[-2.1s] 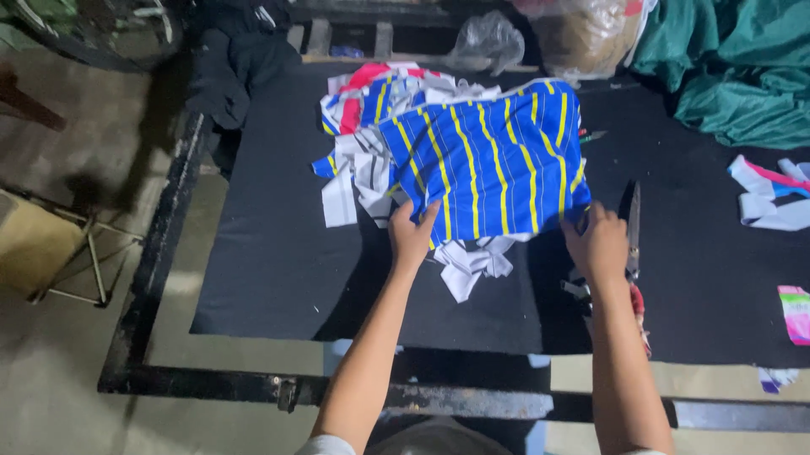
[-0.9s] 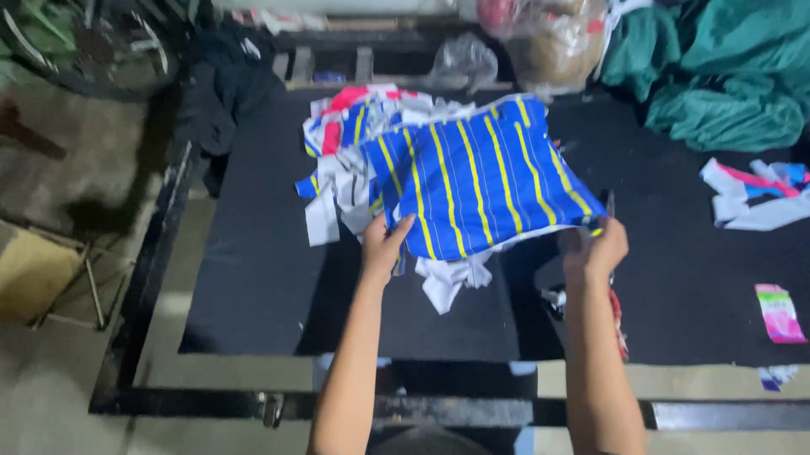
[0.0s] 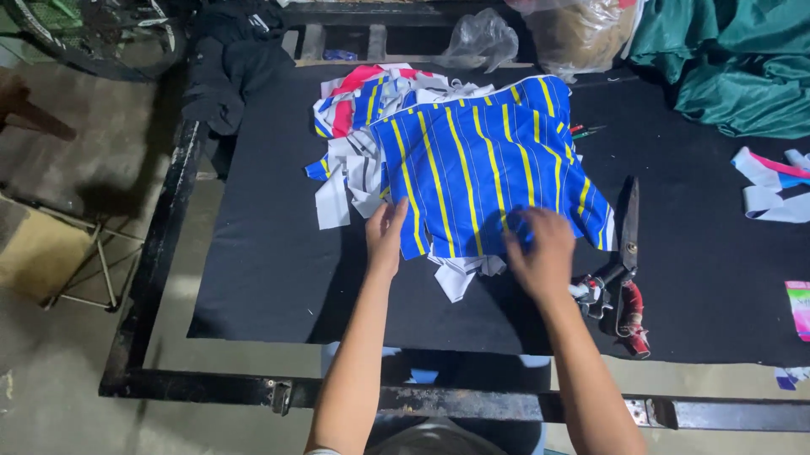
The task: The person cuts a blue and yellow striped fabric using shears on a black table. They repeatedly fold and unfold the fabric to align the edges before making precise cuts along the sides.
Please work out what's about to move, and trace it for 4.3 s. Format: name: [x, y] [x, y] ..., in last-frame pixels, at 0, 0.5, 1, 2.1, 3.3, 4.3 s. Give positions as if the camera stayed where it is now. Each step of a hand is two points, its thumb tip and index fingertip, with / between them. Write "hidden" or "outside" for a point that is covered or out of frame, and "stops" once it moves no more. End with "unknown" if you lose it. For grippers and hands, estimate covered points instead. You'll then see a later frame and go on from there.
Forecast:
large shears with red-wrapped handle: [628, 263] [628, 263] [628, 263] [620, 260] [477, 326] [460, 322]
right hand: [513, 237]/[524, 215] [533, 224]/[527, 221] [538, 227]/[532, 222] [593, 289]/[620, 291] [490, 391]/[472, 354] [465, 372]/[452, 340]

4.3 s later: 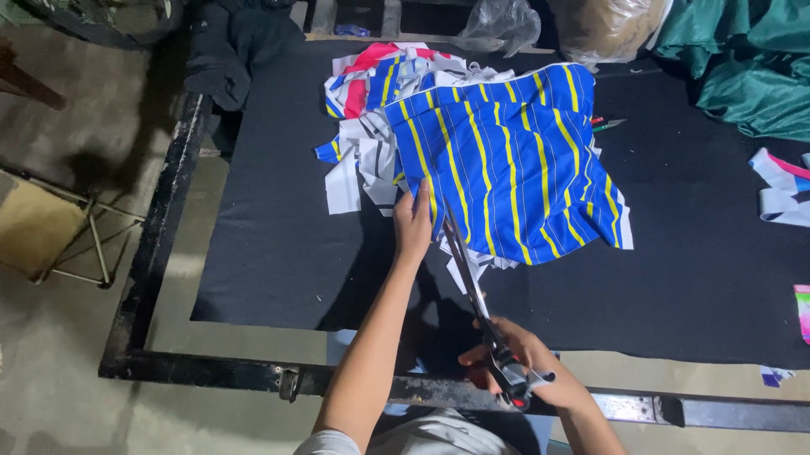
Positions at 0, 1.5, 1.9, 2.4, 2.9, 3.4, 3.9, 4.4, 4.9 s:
large shears with red-wrapped handle: [482, 316] [477, 270] [479, 270] stops
left hand: [426, 185]/[432, 181] [432, 197]/[441, 190] [431, 197]/[438, 190] [430, 198]/[439, 193] [430, 196]/[442, 197] [428, 194]/[441, 196] [431, 198]/[436, 189] stops
right hand: [485, 367]/[470, 332] [476, 303]/[471, 288] [474, 299]/[465, 290] [474, 305]/[466, 287] [468, 313]/[463, 297] [475, 312]/[470, 310] [482, 311]/[471, 285] [481, 314]/[473, 288] [474, 314]/[469, 288]

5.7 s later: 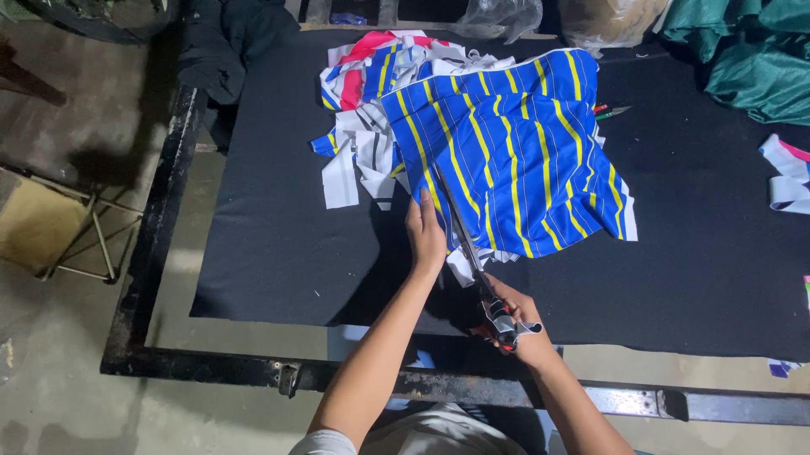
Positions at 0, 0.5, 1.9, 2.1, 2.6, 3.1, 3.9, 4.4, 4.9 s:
blue and yellow striped fabric: [505, 152] [505, 151] [503, 157] [500, 157] [503, 157] [507, 149] [537, 67] [503, 160] [498, 164]
large shears with red-wrapped handle: [478, 273] [477, 271] [676, 244] stops
left hand: [426, 191]/[434, 181] [429, 193]/[436, 183] [415, 179]/[416, 177] [432, 182]/[419, 177] [450, 192]/[421, 179] [444, 188]/[422, 173] [452, 84]/[405, 51] [454, 200]/[440, 188] [437, 188]/[433, 188]
right hand: [473, 313]/[472, 289] [477, 310]/[470, 293] [654, 284]/[680, 258] [648, 281]/[676, 263] [608, 241]/[649, 215] [587, 218]/[591, 216] [673, 103]/[674, 63] [611, 209]/[623, 191] [599, 217]/[611, 207]

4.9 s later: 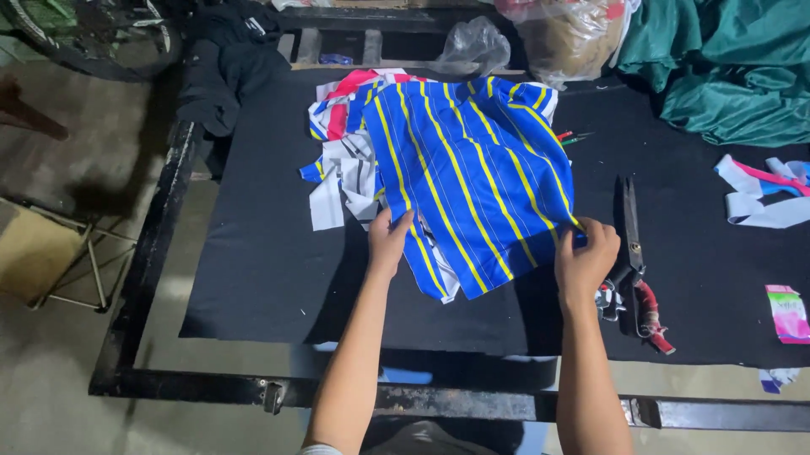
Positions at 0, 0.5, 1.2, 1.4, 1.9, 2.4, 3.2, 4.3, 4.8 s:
blue and yellow striped fabric: [470, 185] [471, 185] [464, 182] [463, 182] [467, 185] [473, 195] [480, 210] [476, 129] [470, 218]
left hand: [413, 208]/[410, 208] [416, 203]/[409, 199] [414, 189]/[396, 202] [406, 196]/[400, 194] [424, 207]/[424, 202] [416, 207]/[417, 198] [422, 224]/[421, 204] [397, 127]/[393, 107] [419, 211]/[404, 214]
right hand: [566, 232]/[575, 222] [567, 231]/[577, 222] [546, 225]/[557, 238] [541, 225]/[549, 241] [567, 212]/[548, 224] [577, 215]/[550, 229] [577, 239]/[568, 219] [612, 133]/[598, 119] [542, 205]/[545, 195]

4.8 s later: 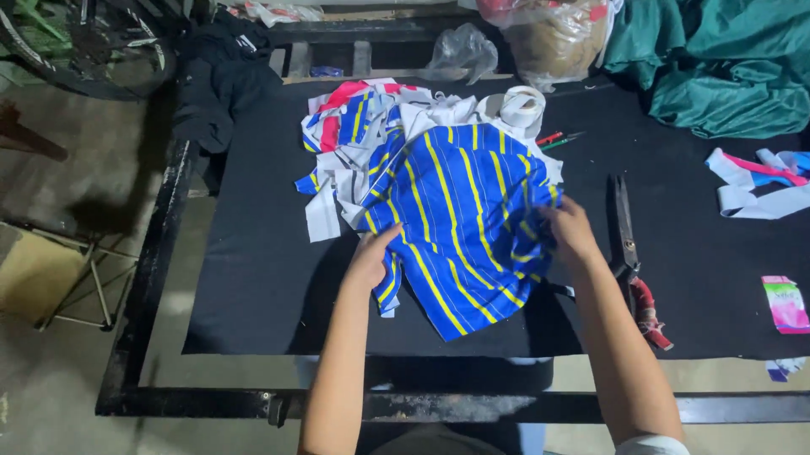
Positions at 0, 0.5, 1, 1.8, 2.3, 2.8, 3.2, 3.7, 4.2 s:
blue and yellow striped fabric: [462, 225] [461, 219] [453, 223] [458, 204] stops
large shears with red-wrapped handle: [629, 255] [629, 255] [629, 255] [629, 255] [629, 255] [629, 255] [629, 255] [608, 266] [604, 262]
left hand: [410, 221]/[397, 224] [404, 213]/[381, 223] [393, 206]/[388, 199] [398, 198]/[384, 191] [391, 207]/[385, 208] [404, 214]/[398, 212] [410, 215]/[404, 218] [404, 223]/[403, 206] [407, 220]/[412, 216]
right hand: [533, 208]/[535, 198] [482, 193]/[492, 180] [504, 155]/[504, 141] [514, 115]/[532, 84] [498, 228]/[515, 201] [534, 242]/[541, 233] [530, 241]/[541, 231] [616, 276]/[633, 277] [605, 291]/[639, 292]

